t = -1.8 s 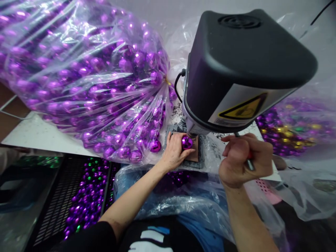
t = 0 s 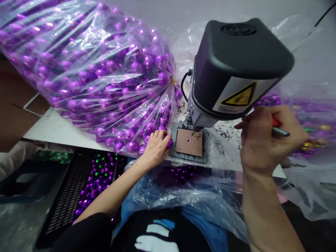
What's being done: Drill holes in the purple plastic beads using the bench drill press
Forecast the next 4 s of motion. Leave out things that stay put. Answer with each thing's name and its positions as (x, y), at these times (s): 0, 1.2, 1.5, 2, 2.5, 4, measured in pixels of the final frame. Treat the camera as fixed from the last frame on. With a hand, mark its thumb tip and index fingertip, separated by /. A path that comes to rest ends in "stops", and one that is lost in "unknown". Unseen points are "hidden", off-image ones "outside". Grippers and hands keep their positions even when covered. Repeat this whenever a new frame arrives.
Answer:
drill press lever with red grip: (271, 125) (284, 92) (286, 92) (284, 106) (255, 142) (270, 112)
shiny purple bead: (168, 142) (192, 139) (192, 139) (191, 138) (192, 139) (186, 179)
left hand: (167, 147)/(170, 138) (194, 144)/(193, 132) (194, 144)/(192, 132) (196, 142)/(191, 133) (196, 142)/(191, 134) (194, 171)/(189, 148)
right hand: (257, 107)/(247, 123) (273, 71)/(260, 96) (277, 69)/(255, 95) (270, 91)/(255, 107) (241, 128)/(233, 137) (281, 82)/(250, 107)

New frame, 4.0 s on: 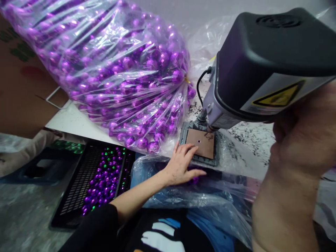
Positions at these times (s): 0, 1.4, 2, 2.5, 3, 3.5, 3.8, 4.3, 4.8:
drill press lever with red grip: (307, 115) (324, 106) (287, 144) (265, 150) (307, 131) (303, 117) (301, 127) (306, 117) (311, 117)
shiny purple bead: hidden (201, 138) (203, 139) (202, 139) (202, 139) (184, 181) hidden hidden hidden
left hand: (204, 172)/(199, 149) (205, 144)/(202, 132) (205, 144)/(203, 134) (205, 144)/(202, 134) (205, 143)/(203, 134) (191, 194)/(193, 168) (139, 146)/(122, 138) (140, 132)/(134, 125) (162, 144)/(152, 130)
right hand: (328, 81)/(281, 109) (321, 78)/(283, 106) (272, 130)/(258, 130) (254, 140)/(250, 135) (290, 116)/(265, 121) (325, 79)/(281, 109) (327, 80)/(277, 110) (318, 86)/(282, 110) (315, 90)/(282, 111)

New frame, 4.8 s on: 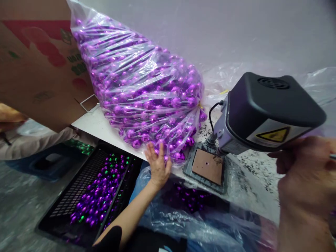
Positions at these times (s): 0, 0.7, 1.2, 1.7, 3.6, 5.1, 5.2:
drill press lever with red grip: (312, 155) (314, 154) (315, 153) (319, 134) (322, 125) (320, 142) (318, 159)
shiny purple bead: hidden (191, 135) (191, 135) (192, 134) (210, 160) stops
left hand: (171, 158)/(164, 143) (175, 160)/(167, 145) (186, 156)/(186, 143) (190, 136)/(192, 132) (211, 165)/(209, 152) (215, 168)/(212, 154) (215, 168)/(212, 155)

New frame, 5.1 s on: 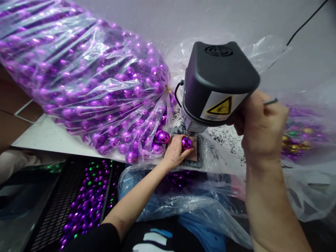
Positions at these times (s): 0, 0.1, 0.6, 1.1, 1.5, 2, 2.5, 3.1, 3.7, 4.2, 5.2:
drill press lever with red grip: (257, 106) (257, 122) (239, 143) (220, 147) (258, 102) (258, 92) stops
shiny purple bead: (186, 143) (186, 143) (187, 143) (186, 143) (186, 144) (173, 174) hidden hidden hidden hidden hidden
shiny purple bead: (163, 138) (163, 138) (163, 138) (163, 138) (163, 138) (163, 138) (164, 138) (160, 147) (177, 149) (186, 142) (187, 141)
left hand: (191, 148)/(187, 137) (191, 148)/(187, 138) (190, 148)/(186, 139) (190, 148)/(186, 137) (190, 147)/(186, 137) (177, 179)/(177, 160) (170, 143)/(175, 135) (160, 136)/(167, 136) (185, 147)/(179, 140) (188, 147)/(185, 135) (191, 148)/(186, 136)
right hand: (243, 92)/(237, 112) (242, 110)/(234, 123) (224, 132)/(223, 139) (214, 139)/(212, 137) (251, 84)/(244, 107) (239, 75)/(240, 97) (234, 77)/(232, 94) (230, 78)/(233, 97) (231, 77)/(237, 96) (232, 77)/(235, 95) (234, 77)/(234, 95)

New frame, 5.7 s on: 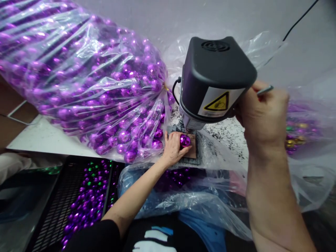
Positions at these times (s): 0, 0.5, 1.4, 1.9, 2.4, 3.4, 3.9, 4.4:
drill press lever with red grip: (255, 95) (236, 141) (231, 145) (241, 119) (254, 87) stops
shiny purple bead: (185, 141) (185, 141) (185, 141) (180, 165) hidden hidden hidden hidden
shiny purple bead: (157, 146) (157, 146) (157, 146) (157, 146) (157, 144) (174, 139) (181, 140) (185, 140)
left hand: (189, 145)/(185, 136) (189, 146)/(185, 136) (189, 146)/(184, 136) (185, 169)/(180, 154) (162, 149)/(164, 147) (176, 138)/(174, 133) (184, 145)/(182, 133) (189, 146)/(186, 134)
right hand: (236, 83)/(236, 103) (224, 132)/(218, 131) (225, 134)/(220, 131) unknown

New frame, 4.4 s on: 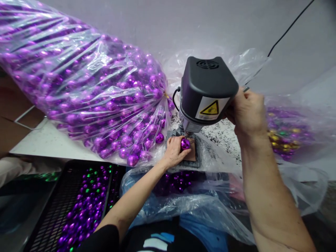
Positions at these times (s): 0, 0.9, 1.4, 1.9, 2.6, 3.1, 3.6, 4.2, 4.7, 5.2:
drill press lever with red grip: (242, 96) (243, 127) (230, 143) (228, 145) (244, 99) (242, 98) stops
shiny purple bead: (185, 144) (186, 145) (185, 146) (185, 145) (185, 145) (178, 178) hidden hidden hidden hidden
shiny purple bead: (160, 139) (160, 139) (160, 139) (160, 139) (160, 139) (160, 139) (161, 136) (169, 149) (180, 145) (184, 145)
left hand: (189, 150)/(186, 138) (189, 149)/(185, 140) (189, 149)/(185, 141) (188, 148)/(184, 140) (189, 149)/(185, 140) (186, 186)/(182, 164) (164, 140)/(165, 136) (171, 145)/(170, 142) (185, 150)/(180, 140) (186, 150)/(186, 137)
right hand: (225, 86)/(229, 100) (230, 117)/(225, 126) (221, 134)/(216, 137) (219, 137)/(214, 133) (233, 88)/(234, 107) (228, 85)/(233, 101) (224, 86)/(232, 103) (227, 84)/(228, 101) (225, 85)/(231, 102) (226, 84)/(232, 103)

